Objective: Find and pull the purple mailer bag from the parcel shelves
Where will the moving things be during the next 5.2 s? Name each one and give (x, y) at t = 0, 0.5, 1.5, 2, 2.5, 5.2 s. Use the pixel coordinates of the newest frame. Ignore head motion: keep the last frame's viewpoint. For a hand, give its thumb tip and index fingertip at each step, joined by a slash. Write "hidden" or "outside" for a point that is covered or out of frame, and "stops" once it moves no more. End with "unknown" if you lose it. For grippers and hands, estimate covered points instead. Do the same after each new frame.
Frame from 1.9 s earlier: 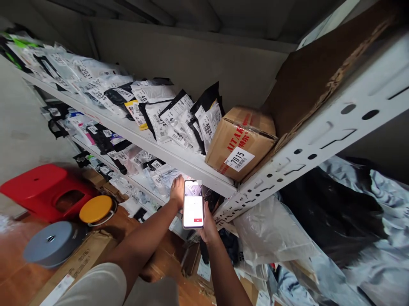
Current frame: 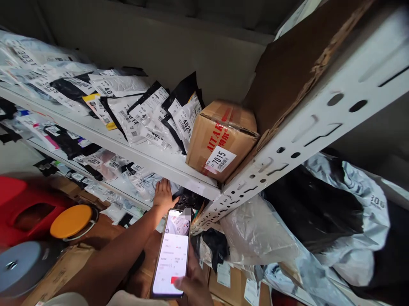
smartphone: (173, 253) (174, 267) (176, 276) (175, 269) (175, 263) (173, 221)
black mailer bag: (187, 200) (187, 200) (187, 200) (187, 200) (179, 204) hidden
left hand: (178, 195)/(168, 182) (181, 194)/(170, 181) (180, 195)/(170, 181) (179, 193)/(172, 184) (190, 182)/(187, 176) unknown
right hand: (175, 287)/(178, 236) (177, 304)/(178, 247) (190, 283)/(168, 270) unknown

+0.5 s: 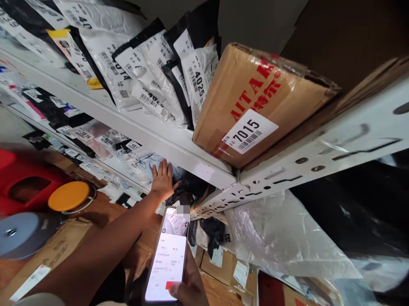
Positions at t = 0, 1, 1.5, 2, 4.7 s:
smartphone: (168, 255) (170, 262) (170, 256) (169, 250) (170, 208)
black mailer bag: (189, 188) (189, 188) (189, 188) (178, 191) hidden
left hand: (180, 179)/(169, 165) (178, 181)/(168, 165) (177, 178)/(171, 168) (190, 167)/(187, 161) unknown
right hand: (170, 296)/(173, 233) (185, 271)/(162, 255) unknown

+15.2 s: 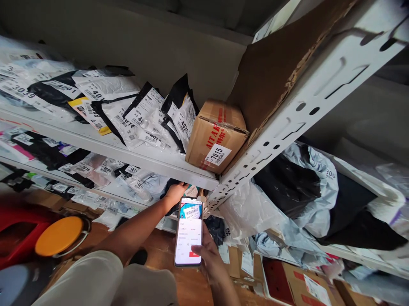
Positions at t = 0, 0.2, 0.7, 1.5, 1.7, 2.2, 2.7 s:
smartphone: (190, 232) (190, 234) (189, 236) (182, 256) (175, 266) (178, 263) (181, 261)
black mailer bag: (170, 189) (170, 189) (170, 189) (172, 196) (173, 198) (175, 198) (176, 199)
teal mailer bag: (190, 192) (190, 193) (189, 193) (188, 199) stops
right hand: (192, 248)/(195, 217) (195, 238)/(197, 218) (191, 254)/(197, 220) (184, 275)/(189, 236) (178, 287)/(182, 249) (180, 286)/(185, 246) (181, 285)/(188, 246)

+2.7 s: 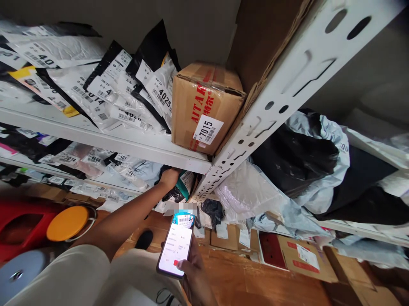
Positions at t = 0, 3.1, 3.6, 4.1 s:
smartphone: (177, 243) outside outside outside
right hand: (177, 265)/(185, 228) outside outside outside

